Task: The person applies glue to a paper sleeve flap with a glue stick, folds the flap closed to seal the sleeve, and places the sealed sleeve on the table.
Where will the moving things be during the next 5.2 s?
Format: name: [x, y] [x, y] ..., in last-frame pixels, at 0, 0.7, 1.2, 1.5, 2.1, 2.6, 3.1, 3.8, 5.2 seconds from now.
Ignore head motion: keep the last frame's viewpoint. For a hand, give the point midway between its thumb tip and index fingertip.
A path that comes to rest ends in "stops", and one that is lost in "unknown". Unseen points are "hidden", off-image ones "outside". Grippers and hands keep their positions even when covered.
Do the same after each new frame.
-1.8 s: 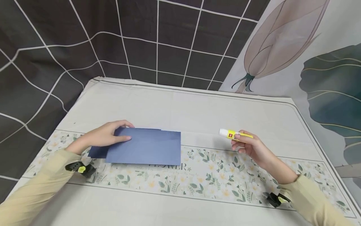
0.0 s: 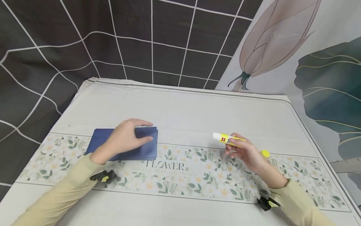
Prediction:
yellow glue stick: [228, 139] [218, 131] [214, 131] [211, 129] [211, 127] [209, 128] stops
left hand: [153, 131] [209, 133] [215, 129] [213, 127] [211, 127] [209, 127] [208, 127] [209, 129] [212, 128]
right hand: [233, 142] [228, 135] [222, 134] [226, 133] [226, 134] [224, 134] [221, 135] [223, 133] [219, 144]

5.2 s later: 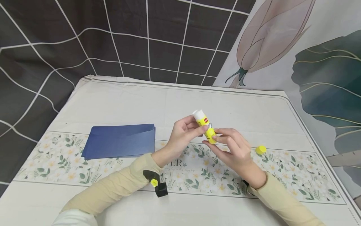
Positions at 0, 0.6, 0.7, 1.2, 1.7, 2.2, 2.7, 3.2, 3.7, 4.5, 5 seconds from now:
yellow glue stick: [205, 127] [202, 130] [201, 132] [192, 136] [191, 140] [192, 142] [194, 145] [195, 146] [197, 148] [199, 148] [201, 148]
yellow glue stick cap: [261, 149] [261, 150] [261, 150] [261, 150] [261, 150] [237, 140] [216, 141] [213, 144] stops
left hand: [208, 124] [208, 132] [207, 133] [201, 138] [200, 142] [201, 143] [203, 146] [204, 149] [206, 151] stops
right hand: [215, 140] [233, 137] [242, 140] [266, 154] [263, 151] [240, 141] [222, 143] [219, 145] [218, 148] stops

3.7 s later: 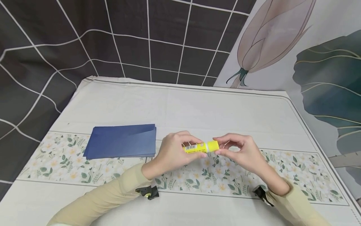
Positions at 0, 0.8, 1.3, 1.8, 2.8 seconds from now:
yellow glue stick: [197, 148] [200, 148] [201, 148] [212, 145] hidden
yellow glue stick cap: [213, 146] [212, 146] [213, 146] [223, 140] hidden
right hand: [219, 148] [217, 149] [218, 150] [226, 141] unknown

